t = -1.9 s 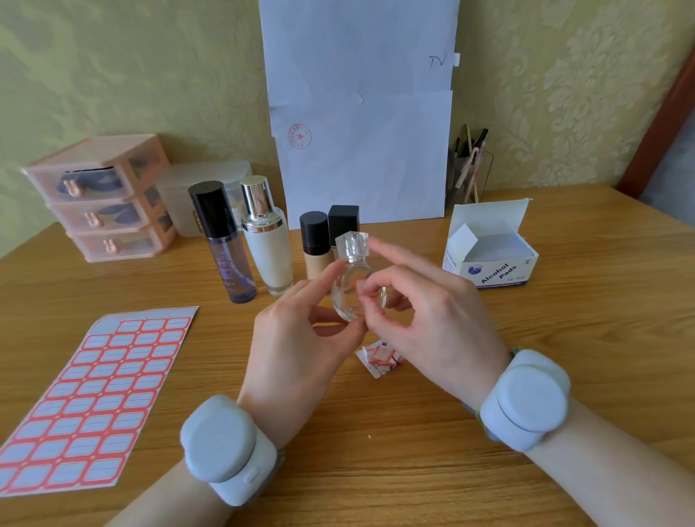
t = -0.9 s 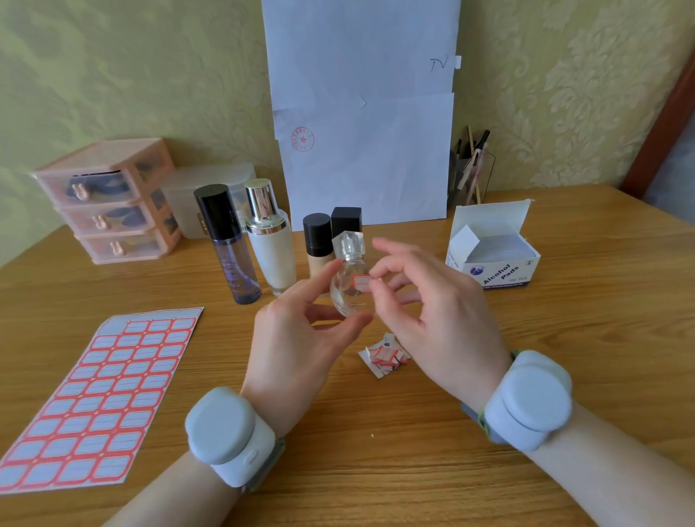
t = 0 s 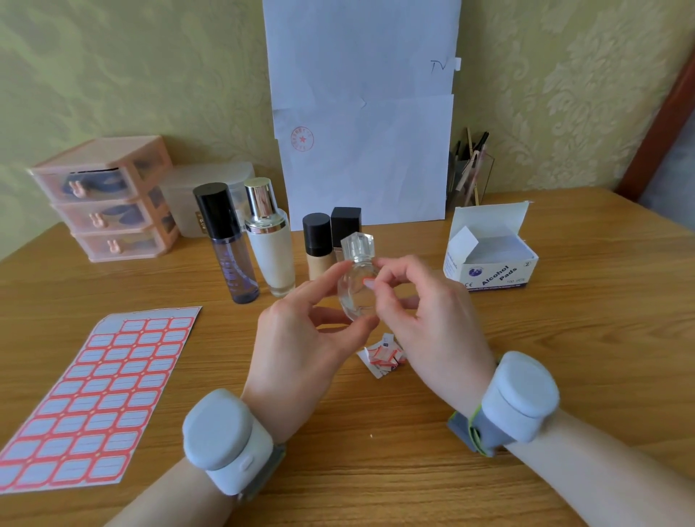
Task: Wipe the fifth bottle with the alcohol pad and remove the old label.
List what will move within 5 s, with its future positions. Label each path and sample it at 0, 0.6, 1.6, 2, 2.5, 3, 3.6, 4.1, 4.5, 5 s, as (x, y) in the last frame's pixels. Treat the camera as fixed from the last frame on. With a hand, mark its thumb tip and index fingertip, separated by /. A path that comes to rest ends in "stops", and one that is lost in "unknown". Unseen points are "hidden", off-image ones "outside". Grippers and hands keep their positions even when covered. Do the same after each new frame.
round clear glass perfume bottle: (359, 281) (359, 282) (361, 279) (347, 269) (342, 267) (349, 271) (358, 275) (369, 278) (382, 284) (387, 288)
small red-bordered old label: (369, 283) (368, 282) (383, 270) (411, 253) (375, 355) (384, 346) (384, 346) hidden hidden hidden
white alcohol pad: hidden hidden hidden (435, 339) (435, 339) (435, 339) (429, 286) (403, 274) (371, 293) (405, 265)
left hand: (378, 318)/(355, 254) (375, 320)/(355, 254) (368, 317)/(350, 257) (354, 306)/(332, 255) (352, 300)/(326, 253) (359, 307)/(338, 253) (366, 312)/(347, 254) (375, 320)/(359, 257) (385, 330)/(379, 269) (389, 329)/(374, 264)
right hand: (376, 282)/(375, 287) (373, 280)/(370, 283) (396, 263)/(387, 272) (421, 247)/(414, 253) (371, 348)/(373, 356) (399, 306)/(396, 312) (423, 275)/(424, 297) (412, 264)/(410, 275) (376, 287)/(389, 276) (411, 262)/(388, 286)

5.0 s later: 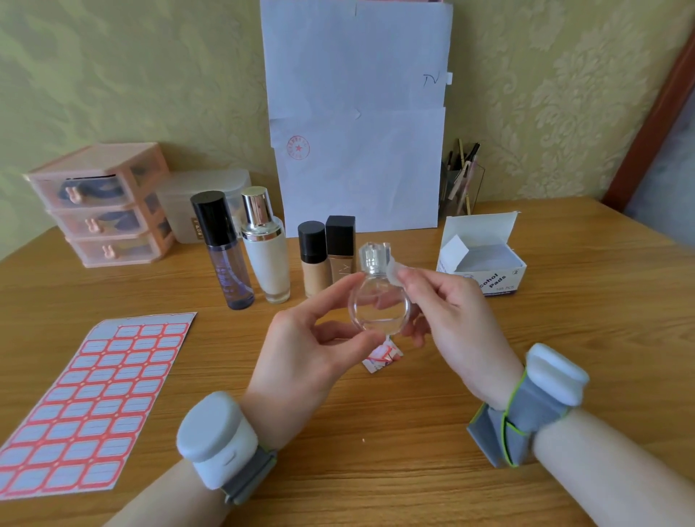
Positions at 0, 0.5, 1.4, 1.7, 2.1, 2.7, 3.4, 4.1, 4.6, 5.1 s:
round clear glass perfume bottle: (379, 296) (373, 292) (374, 294) (373, 296) (377, 297) (381, 298) (380, 293) (371, 293) (377, 298) (361, 291)
white alcohol pad: (396, 273) (369, 307) (362, 314) (365, 309) (390, 286) (386, 280) (399, 270) (389, 292) (380, 294) (401, 305)
left hand: (381, 335)/(366, 272) (377, 334)/(363, 271) (378, 335)/(363, 273) (378, 337)/(363, 275) (378, 338)/(366, 277) (381, 338)/(373, 278) (380, 334)/(370, 276) (376, 332)/(359, 276) (377, 338)/(363, 277) (366, 328)/(351, 275)
right hand: (402, 270)/(380, 293) (371, 299)/(359, 280) (369, 301)/(365, 276) (372, 297)/(365, 272) (388, 283)/(371, 280) (388, 275)/(376, 296) (406, 265)/(387, 291) (376, 301)/(382, 303) (380, 294)/(390, 293) (397, 296)/(402, 305)

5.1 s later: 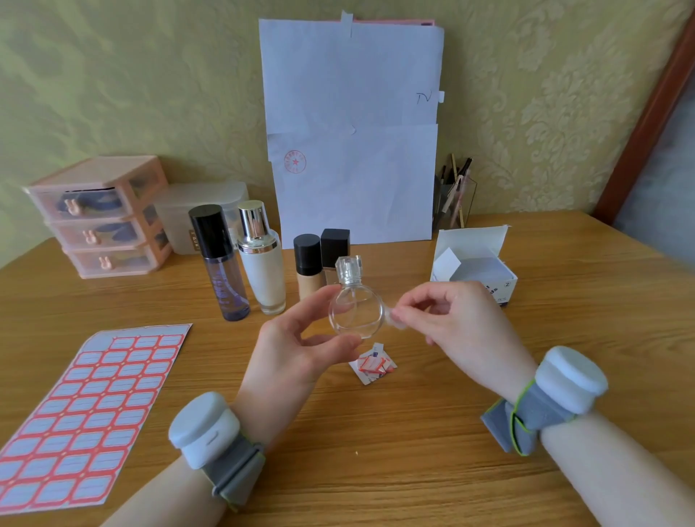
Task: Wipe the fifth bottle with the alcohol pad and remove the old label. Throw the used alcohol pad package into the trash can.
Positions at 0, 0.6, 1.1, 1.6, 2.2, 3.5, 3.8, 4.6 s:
round clear glass perfume bottle: (355, 303) (365, 293) (379, 298) (375, 286) stops
white alcohol pad: (394, 317) (407, 363) (407, 363) (407, 363) (409, 364) (378, 376) (364, 393) (373, 397)
torn alcohol pad wrapper with red labels: (372, 364) (372, 364) (372, 364) (372, 364) (372, 364) (364, 383) (358, 383) (343, 385)
left hand: (360, 339)/(345, 287) (366, 329)/(358, 271) (357, 312)/(369, 271) (349, 309)/(360, 276) (355, 350)/(352, 345) (365, 352)/(363, 354) (341, 323)/(343, 331) (345, 340)/(355, 348)
right hand: (390, 309)/(395, 317) (394, 296)/(386, 286) (386, 310)/(388, 296) (385, 296)/(385, 280) (400, 355)/(397, 343) (359, 380)/(364, 357) (359, 397)/(368, 393) (369, 389)/(365, 394)

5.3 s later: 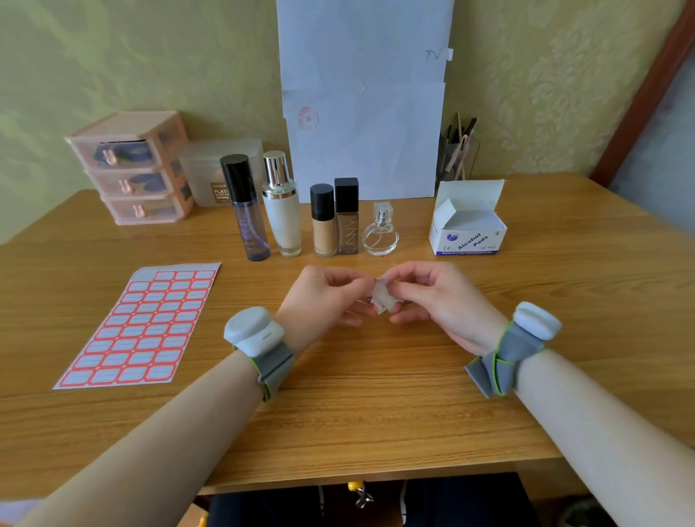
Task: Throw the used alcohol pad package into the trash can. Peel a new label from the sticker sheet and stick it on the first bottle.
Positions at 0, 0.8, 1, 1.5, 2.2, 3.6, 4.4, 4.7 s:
white alcohol pad: (383, 296) (379, 287) (388, 292) (452, 281) outside hidden hidden hidden
left hand: (373, 277)/(378, 286) (370, 271)/(374, 282) (382, 290)/(379, 291) (452, 287)/(457, 283) outside (482, 264)/(502, 281) (286, 239)/(297, 248) (196, 238)/(203, 237)
right hand: (386, 289)/(378, 284) (389, 285)/(383, 278) (389, 289)/(383, 287) (464, 285)/(462, 277) outside (532, 260)/(532, 314) (337, 225)/(345, 265) (304, 239)/(304, 267)

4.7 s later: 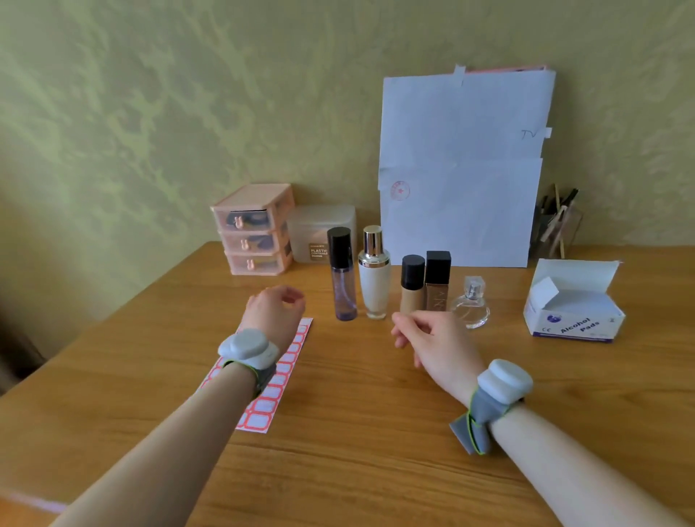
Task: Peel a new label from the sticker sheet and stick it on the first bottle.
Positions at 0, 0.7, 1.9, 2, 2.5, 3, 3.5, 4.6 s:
sheet of red-bordered stickers: (266, 380) (269, 380) (285, 383) (283, 386) (281, 382) (281, 378) (255, 362) (259, 367)
small red-bordered new label: hidden (296, 330) (298, 319) (297, 321) (300, 312) (307, 309) (308, 313) (352, 302)
left hand: (298, 297)/(303, 296) (267, 334)/(257, 301) (293, 321)/(279, 281) (291, 321)/(279, 281) (291, 324)/(283, 281) (280, 326)/(285, 301) (250, 319)/(247, 305) (322, 275)/(316, 265)
right hand: (396, 311)/(394, 338) (298, 357)/(301, 325) (294, 316)/(297, 315) (296, 315)/(297, 315) (302, 309)/(305, 313) (312, 301)/(312, 309) (315, 307)/(310, 315) (362, 293)/(355, 304)

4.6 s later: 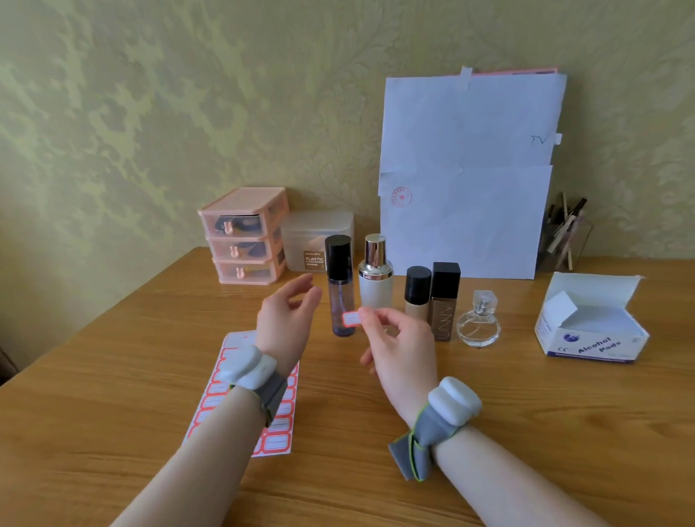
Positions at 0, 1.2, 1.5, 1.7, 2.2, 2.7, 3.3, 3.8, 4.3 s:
purple spray bottle with black cap: (341, 285) (350, 314) (350, 314) (350, 313) (354, 315) (352, 309) stops
left hand: (318, 287)/(312, 275) (345, 309)/(361, 308) (349, 309)/(361, 312) (347, 310)/(360, 315) (355, 310)/(367, 311) (350, 309)/(361, 298) (350, 307)/(365, 291) (360, 318)/(368, 290) (350, 319)/(362, 295)
right hand: (362, 308)/(355, 321) (370, 308)/(361, 310) (363, 312)/(356, 318) (361, 314)/(355, 320) (358, 314)/(359, 321) (369, 307)/(375, 294) (369, 308)/(362, 303) stops

